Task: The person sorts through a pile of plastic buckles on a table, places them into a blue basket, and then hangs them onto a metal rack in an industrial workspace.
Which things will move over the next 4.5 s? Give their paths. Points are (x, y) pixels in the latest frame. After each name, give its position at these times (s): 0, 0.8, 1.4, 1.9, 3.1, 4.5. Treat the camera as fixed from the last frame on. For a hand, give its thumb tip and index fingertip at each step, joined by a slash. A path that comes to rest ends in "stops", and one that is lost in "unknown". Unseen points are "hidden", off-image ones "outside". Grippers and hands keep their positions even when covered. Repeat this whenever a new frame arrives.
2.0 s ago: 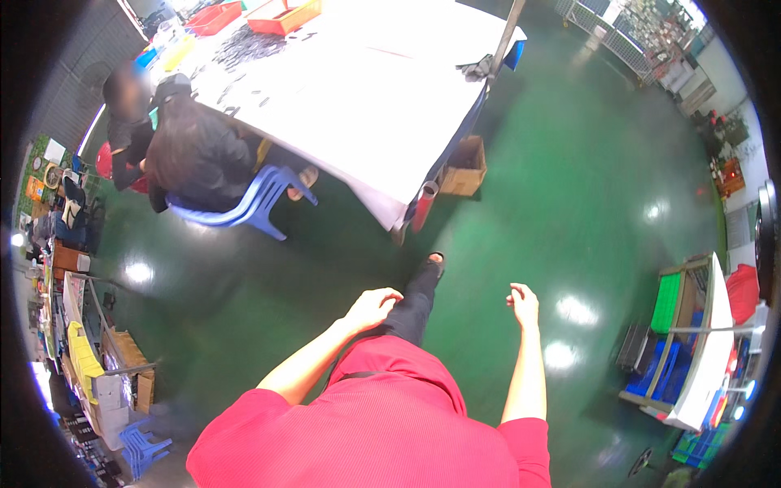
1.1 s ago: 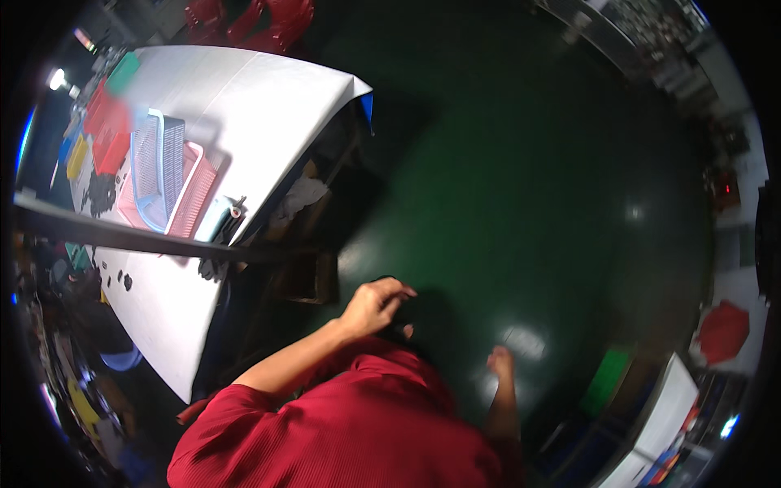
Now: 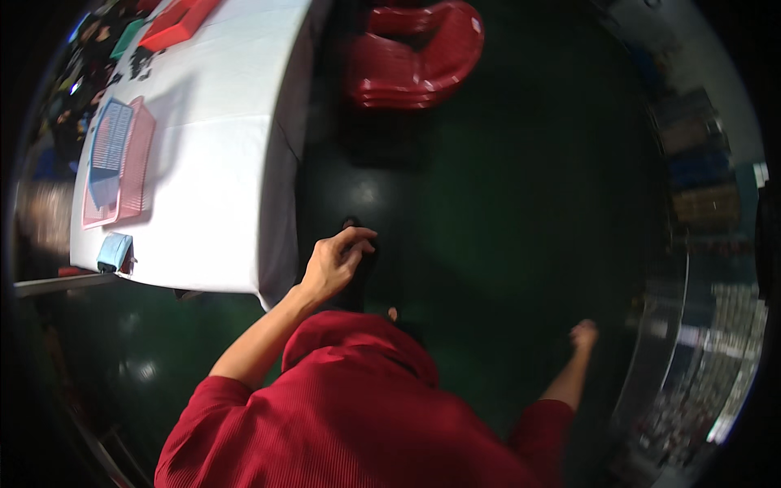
red plastic basket: (179, 21) (179, 21) (178, 21) (203, 14) outside outside
left hand: (353, 247)/(366, 234) (199, 163)/(203, 158) (243, 40)/(244, 43) (222, 27)/(221, 30) (207, 5)/(204, 14) (135, 60)/(133, 63)
right hand: (579, 322)/(579, 322) (341, 71)/(338, 73) (207, 18)/(194, 13) (231, 11)/(226, 9) outside (155, 39)/(159, 30)

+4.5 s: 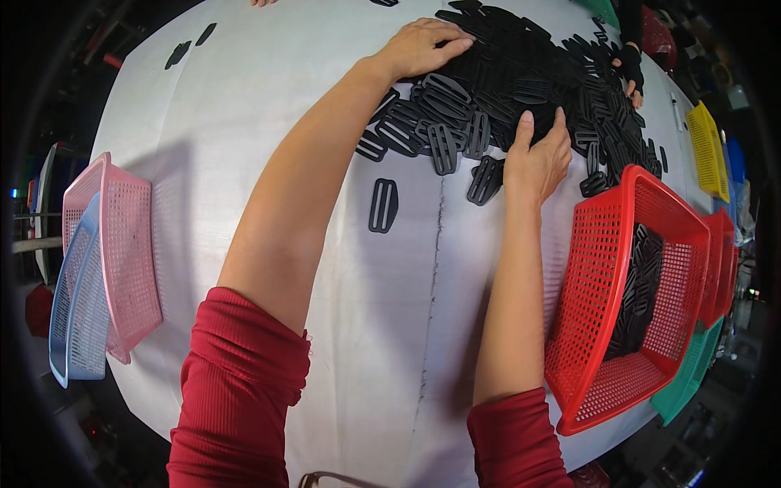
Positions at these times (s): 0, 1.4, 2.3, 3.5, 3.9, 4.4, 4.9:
blue plastic basket: (79, 293) (79, 293) (79, 293) outside outside outside (382, 487)
pile of black plastic buckles: (470, 110) (377, 381) (381, 430) (374, 464) stops
left hand: (462, 46)/(464, 35) (437, 93)/(438, 69) (377, 425)/(388, 406) outside outside outside/(325, 485) (330, 477)/(321, 466)
right hand: (524, 114)/(563, 112) (452, 99)/(464, 79) (409, 407)/(404, 398) outside outside outside/(449, 487) (446, 476)/(460, 472)

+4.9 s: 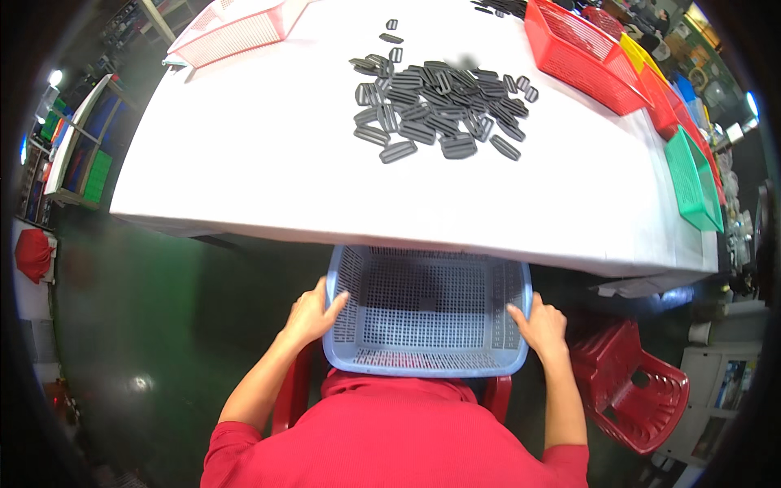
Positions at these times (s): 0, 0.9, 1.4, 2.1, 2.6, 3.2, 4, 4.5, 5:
blue plastic basket: (427, 311) (434, 274) (439, 306) (430, 311) stops
black plastic buckle: (417, 132) (417, 132) (417, 132) (427, 134) (422, 164) (421, 168) stops
black plastic buckle: hidden (461, 138) (461, 138) (461, 149) (475, 179) (477, 187) hidden hidden hidden
black plastic buckle: (504, 148) (504, 148) (504, 148) (504, 148) (504, 148) (509, 169) stops
black plastic buckle: hidden (380, 129) (380, 129) (380, 129) (380, 129) (380, 129) (380, 129) (379, 133) (367, 153)
left hand: (346, 295)/(336, 284) (395, 182)/(409, 162) (364, 268)/(376, 254) (411, 152)/(422, 134) (404, 187)/(419, 163) (398, 191)/(414, 169) (403, 195)/(417, 178) (365, 151)/(373, 136) (361, 183)/(370, 164)
right hand: (515, 306)/(529, 305) (453, 234)/(450, 221) (491, 315)/(491, 309) (476, 165)/(474, 149) (493, 179)/(492, 167) (518, 172)/(519, 157) (427, 147)/(443, 129) (421, 156)/(417, 150) (437, 147)/(411, 133)

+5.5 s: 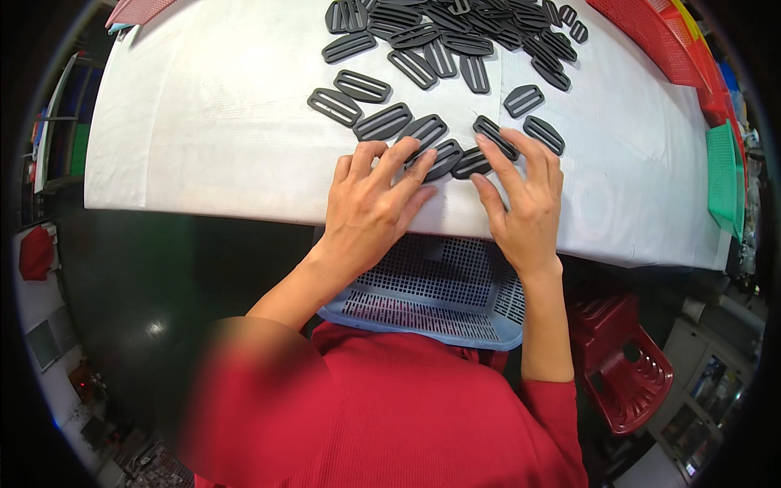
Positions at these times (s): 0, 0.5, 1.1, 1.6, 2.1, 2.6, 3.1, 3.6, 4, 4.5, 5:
black plastic buckle: (439, 161) (429, 190) (422, 197) hidden hidden hidden hidden hidden hidden hidden hidden
black plastic buckle: (473, 162) (482, 195) hidden hidden hidden hidden hidden hidden hidden hidden hidden
black plastic buckle: (334, 106) (334, 106) (334, 106) (334, 109) (412, 189) stops
black plastic buckle: (382, 122) (382, 122) (382, 122) (393, 236) hidden hidden hidden hidden hidden hidden hidden
black plastic buckle: (412, 68) (412, 68) (412, 68) (412, 68) (412, 68) (412, 142) (406, 150) stops
black plastic buckle: (439, 57) (439, 57) (439, 57) (439, 57) (439, 57) (444, 87) (432, 131) stops
black plastic buckle: hidden hidden hidden hidden (419, 39) (419, 39) (422, 50) (403, 91) (394, 107) stops
black plastic buckle: hidden hidden hidden hidden hidden (470, 54) (465, 57) (437, 68) stops
black plastic buckle: hidden hidden hidden hidden hidden hidden (479, 82) (478, 73) (490, 83) (461, 124) (466, 128)
left hand: (420, 195)/(430, 156) (405, 207)/(423, 175) (370, 185)/(385, 162) (314, 107)/(328, 73) (406, 126)/(426, 91) (394, 95)/(413, 70) (407, 50)/(415, 36) (402, 69)/(398, 67) (403, 71)/(395, 69) (399, 67)/(395, 64) (395, 67)/(396, 64)
right hand: (482, 179)/(483, 144) (503, 188)/(501, 151) (407, 202)/(404, 141) (418, 293)/(405, 253) (468, 100)/(462, 67) (441, 105)/(448, 87) (475, 77)/(479, 59) (460, 84)/(457, 52) (480, 98)/(488, 77) (545, 120)/(547, 106) (471, 140)/(476, 112)

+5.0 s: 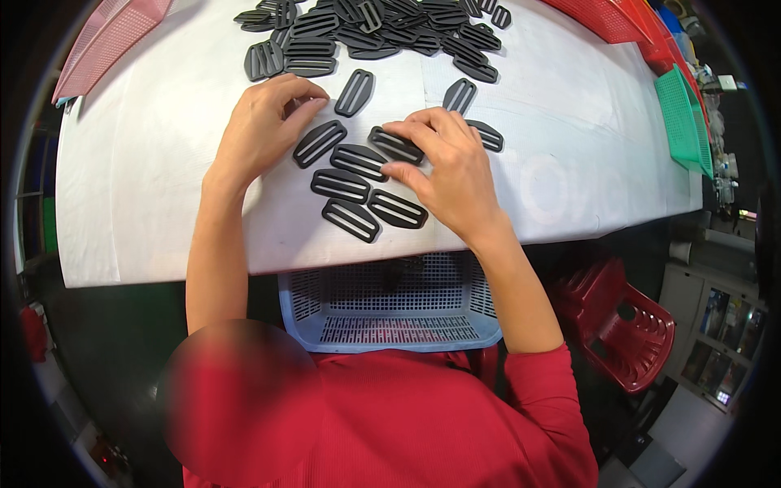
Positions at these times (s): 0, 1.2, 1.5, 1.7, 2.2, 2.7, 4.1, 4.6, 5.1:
pile of black plastic buckles: (384, 24) (384, 24) (384, 24) (384, 24) (387, 25) (414, 37) stops
black plastic buckle: (351, 220) (362, 245) hidden hidden hidden hidden hidden hidden hidden
black plastic buckle: (397, 209) (414, 251) hidden hidden hidden hidden hidden hidden hidden
black plastic buckle: (360, 161) (399, 209) hidden hidden hidden hidden hidden hidden hidden
black plastic buckle: hidden (268, 97) (268, 97) (275, 102) (286, 111) (340, 215) stops
black plastic buckle: hidden hidden hidden hidden hidden (411, 181) (416, 199) stops
black plastic buckle: hidden hidden hidden hidden hidden (345, 125) (342, 131) (282, 161) (277, 164)
left hand: (316, 100)/(317, 97) (387, 187)/(399, 145) (383, 279)/(406, 250) (292, 110)/(305, 86) (306, 32)/(311, 23) (302, 147)/(304, 113) (342, 147)/(344, 118) (277, 167)/(275, 145) (271, 169)/(264, 145)
right hand: (403, 156)/(402, 127) (411, 194)/(410, 143) (443, 275)/(434, 240) (456, 209)/(449, 187) (439, 198)/(438, 175) (408, 196)/(411, 162) (415, 166)/(419, 144) (374, 142)/(375, 118) (346, 126)/(349, 113)

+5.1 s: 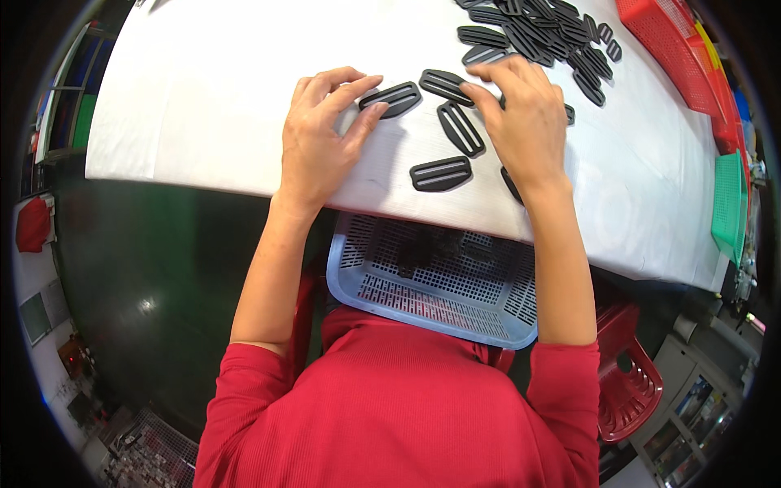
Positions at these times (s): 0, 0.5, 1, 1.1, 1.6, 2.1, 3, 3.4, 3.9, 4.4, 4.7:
black plastic buckle: (441, 173) (441, 173) (444, 181) (445, 193) hidden hidden hidden hidden hidden hidden hidden
black plastic buckle: (460, 128) (460, 128) (459, 142) (462, 164) hidden hidden hidden hidden hidden hidden hidden
black plastic buckle: (447, 87) (446, 89) (452, 100) (460, 127) hidden hidden hidden hidden hidden hidden hidden
black plastic buckle: (508, 115) (512, 115) (516, 116) (516, 116) (515, 116) (530, 189) (530, 189) (530, 189) (530, 189) (530, 189) (522, 192)
black plastic buckle: hidden hidden (505, 117) (505, 117) (502, 103) (496, 110) (480, 134) stops
black plastic buckle: hidden hidden (546, 131) (546, 131) (542, 130) (538, 129) (528, 159) (528, 159) (528, 159) (528, 159) (516, 150)
black plastic buckle: (555, 109) (555, 109) (555, 109) (555, 109) (555, 109) (555, 109) (552, 111) (557, 118) (562, 128) (567, 137) (581, 144)
black plastic buckle: (520, 73) (520, 73) (520, 73) (520, 73) (520, 73) (520, 73) (520, 73) (516, 73) (520, 101) (524, 106) (517, 102)
black plastic buckle: (483, 55) (483, 55) (483, 55) (483, 55) (483, 55) (483, 55) (483, 55) (488, 54) (484, 55) (472, 91) (473, 91)
left hand: (376, 105)/(378, 78) (371, 114)/(366, 120) (454, 166)/(474, 105) (452, 186)/(481, 130) (487, 244)/(510, 221) (479, 110)/(494, 92) (458, 114)/(471, 104) (476, 72)/(478, 45) (469, 66)/(473, 48) (465, 92)/(462, 70) (451, 51)/(445, 46)
right hand: (466, 91)/(472, 81) (503, 127)/(477, 102) (523, 200)/(531, 180) (521, 211)/(528, 190) (511, 129)/(528, 112) (556, 153)/(564, 136) (555, 125)/(558, 110) (511, 87)/(524, 71) (547, 96)/(550, 92) (563, 138)/(571, 125) (478, 148)/(490, 87)

